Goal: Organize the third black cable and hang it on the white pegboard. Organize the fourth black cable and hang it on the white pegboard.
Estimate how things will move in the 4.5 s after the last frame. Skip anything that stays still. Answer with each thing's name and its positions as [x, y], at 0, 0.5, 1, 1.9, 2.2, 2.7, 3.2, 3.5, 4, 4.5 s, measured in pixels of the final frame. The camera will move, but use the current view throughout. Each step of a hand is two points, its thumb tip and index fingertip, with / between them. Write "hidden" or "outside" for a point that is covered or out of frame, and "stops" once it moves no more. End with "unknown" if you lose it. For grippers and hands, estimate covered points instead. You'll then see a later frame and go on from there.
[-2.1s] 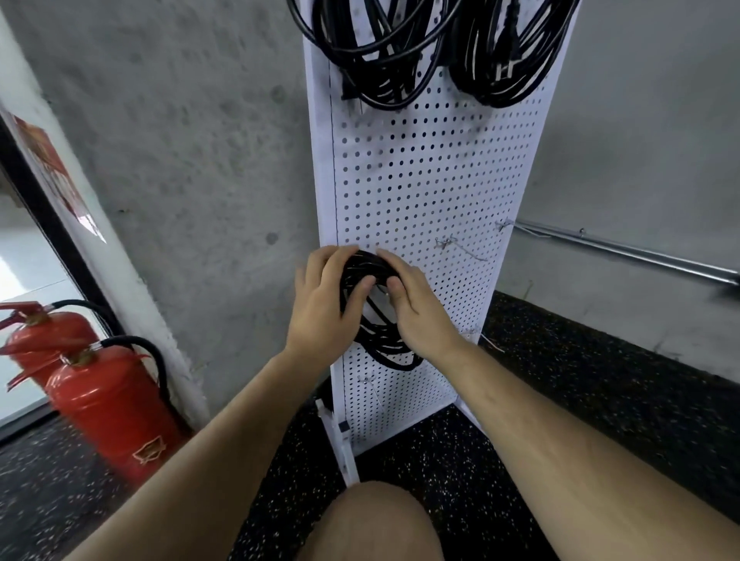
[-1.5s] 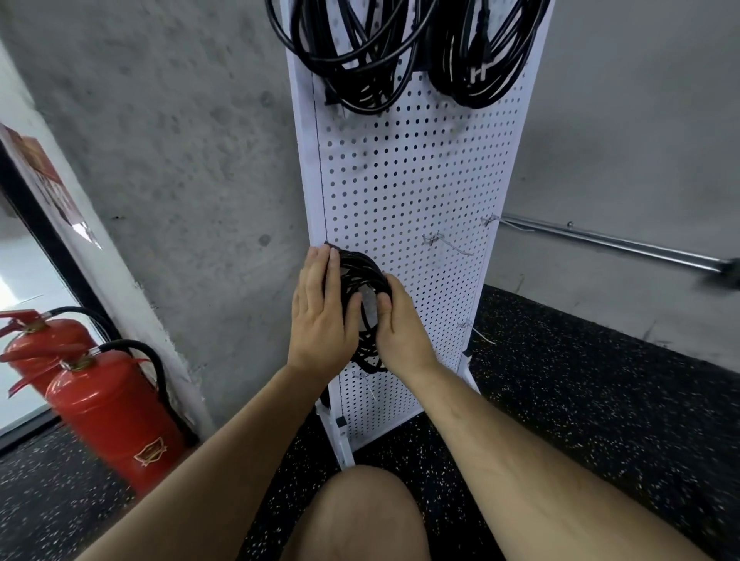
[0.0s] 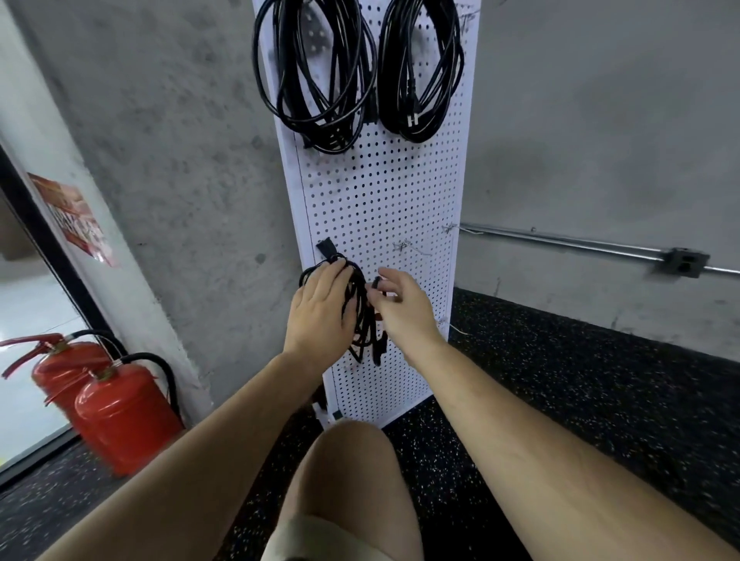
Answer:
coiled black power cable: [356, 303] [344, 304] [348, 303] [348, 292] [347, 290] [346, 286] [334, 298] [334, 298] hidden hidden
left hand: [348, 298]/[346, 269] [321, 302]/[333, 275] [326, 296]/[334, 275] [335, 315]/[336, 291] [342, 314]/[344, 298] [354, 315]/[351, 303] [456, 364]/[451, 341] [562, 465]/[555, 438] outside outside
right hand: [372, 287]/[378, 268] [330, 296]/[342, 270] [357, 283]/[354, 275] [364, 296]/[362, 284] [368, 290]/[364, 275] [368, 299]/[361, 288] [463, 365]/[458, 338] [574, 479]/[576, 451] outside outside

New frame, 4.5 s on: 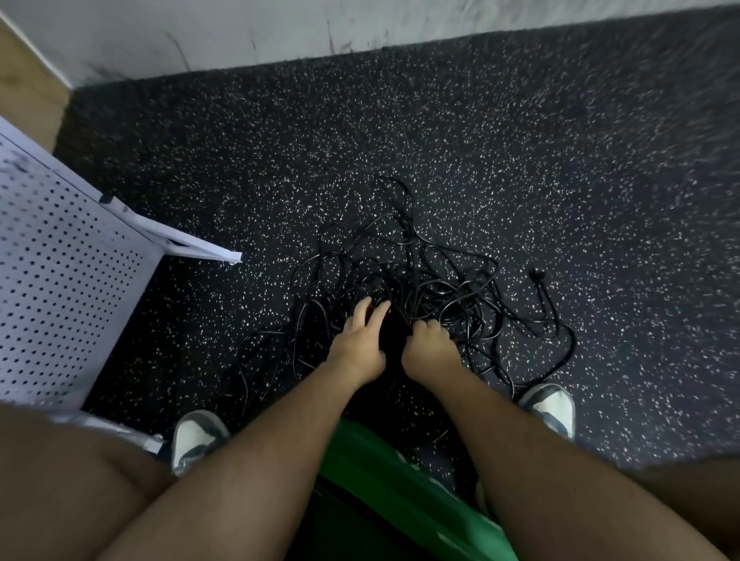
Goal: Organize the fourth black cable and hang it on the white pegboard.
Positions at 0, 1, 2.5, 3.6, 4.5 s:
left hand: [376, 351]/[385, 302] [422, 43]/[433, 73] [343, 28]/[365, 49] [423, 71]/[438, 40] outside
right hand: [409, 342]/[419, 334] outside outside outside outside

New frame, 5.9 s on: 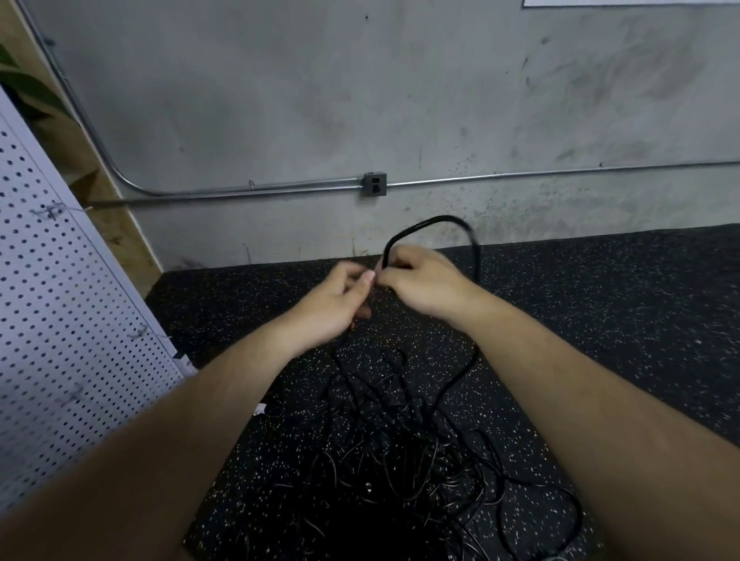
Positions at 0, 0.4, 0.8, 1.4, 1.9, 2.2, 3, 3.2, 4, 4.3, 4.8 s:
long black power cable: [416, 228] [414, 216] [433, 237] [412, 231] [400, 217] [402, 192] [416, 206] [406, 223] [369, 163] [348, 222] [404, 242]
left hand: [372, 271]/[371, 272] [368, 285]/[372, 312] [321, 285]/[317, 313] [371, 270]/[379, 287] [351, 221]/[367, 234] [383, 285]/[387, 288] [377, 297]/[381, 311] [343, 231]/[358, 251] [362, 250]/[370, 278] [356, 232]/[374, 257] [381, 287]/[388, 303]
right hand: [374, 270]/[372, 272] [427, 203]/[418, 201] [499, 192]/[481, 194] [381, 235]/[365, 243] [350, 300]/[353, 274] [387, 204]/[374, 206] [422, 181]/[415, 178] [367, 311]/[356, 272] [350, 280]/[365, 244] [351, 307]/[351, 314] [369, 252]/[357, 267]

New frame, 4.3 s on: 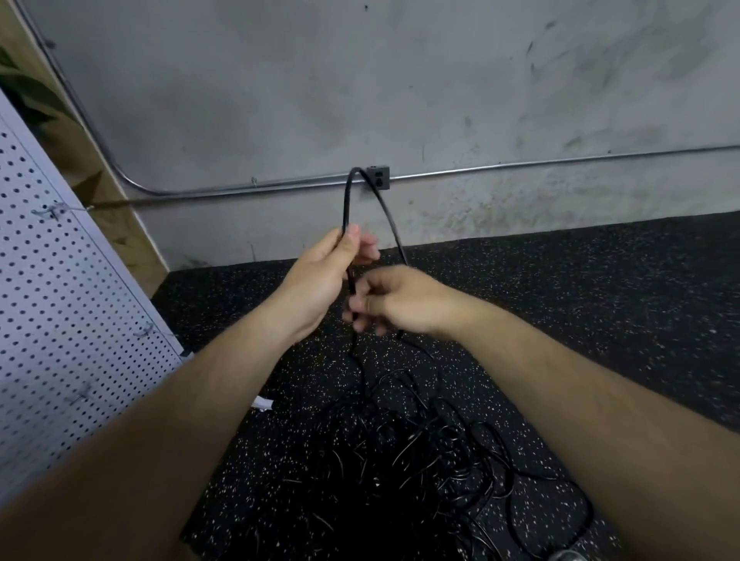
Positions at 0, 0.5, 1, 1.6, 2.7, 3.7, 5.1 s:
long black power cable: [348, 214] [406, 233] [396, 221] [380, 237] [396, 236] [392, 176] [374, 248]
left hand: [356, 224]/[375, 249] [383, 280]/[391, 296] [375, 294]/[373, 322] [373, 284]/[384, 301] [364, 301]/[355, 322] [382, 290]/[390, 305] [352, 266]/[363, 282]
right hand: [353, 301]/[353, 308] [371, 244]/[358, 260] [434, 161]/[416, 163] [385, 222]/[384, 222] [439, 205]/[429, 225] [423, 200]/[406, 208] [376, 284]/[376, 290]

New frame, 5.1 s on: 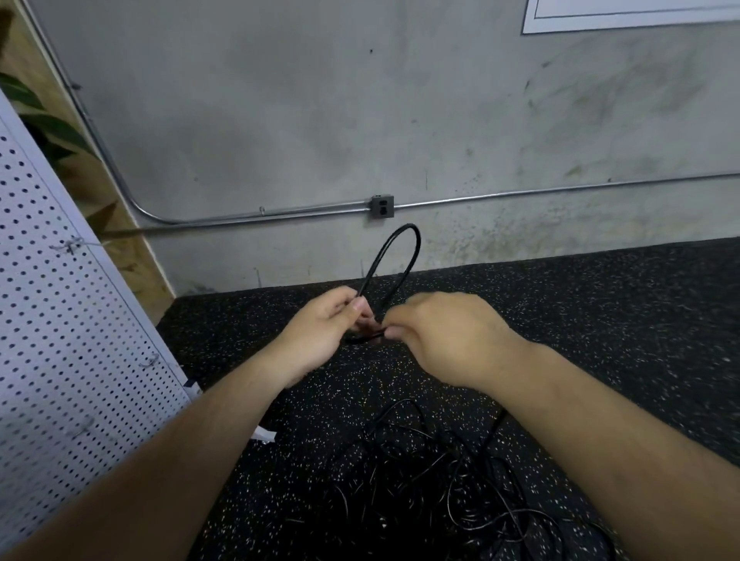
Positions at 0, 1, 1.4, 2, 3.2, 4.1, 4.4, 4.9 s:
long black power cable: [382, 283] [392, 299] [378, 330] [315, 260] [331, 293] [373, 335] [362, 337] [338, 323]
left hand: [360, 301]/[371, 317] [381, 328]/[398, 346] [361, 271]/[406, 312] [273, 225]/[281, 243] [301, 252]/[317, 268] [356, 273]/[350, 303] [345, 266]/[348, 302] [307, 240]/[338, 267]
right hand: [384, 321]/[384, 326] [432, 264]/[428, 280] [410, 258]/[411, 278] [392, 361]/[395, 383] [411, 310]/[408, 324] [384, 288]/[370, 279] [372, 282]/[371, 309] [312, 378]/[327, 325]

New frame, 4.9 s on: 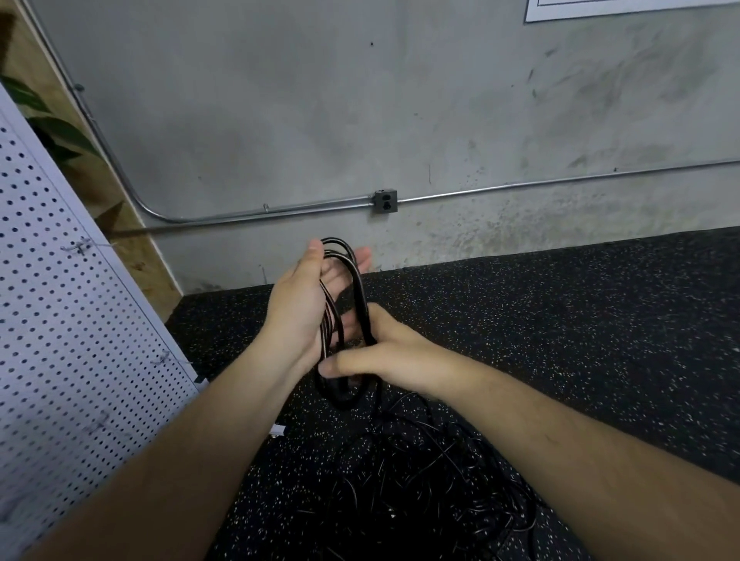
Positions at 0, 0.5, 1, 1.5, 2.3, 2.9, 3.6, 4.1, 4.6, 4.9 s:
long black power cable: [345, 318] [340, 326] [342, 317] [354, 295] [297, 285] [302, 283] [370, 316] [354, 319] [316, 285] [281, 280]
left hand: [313, 237]/[344, 263] [323, 247]/[352, 268] [327, 250]/[343, 274] [322, 238]/[335, 269] [253, 221]/[276, 241] [286, 232]/[306, 241] [348, 253]/[360, 279] [343, 252]/[348, 273] [260, 220]/[265, 238] [244, 222]/[266, 240]
right hand: [321, 373]/[335, 321] [307, 388]/[319, 330] [324, 365]/[342, 333] [335, 363]/[364, 300] [397, 359]/[393, 368] [410, 357]/[393, 357] [403, 281]/[416, 289] [397, 293]/[399, 309] [390, 370]/[393, 378] [368, 365]/[376, 371]

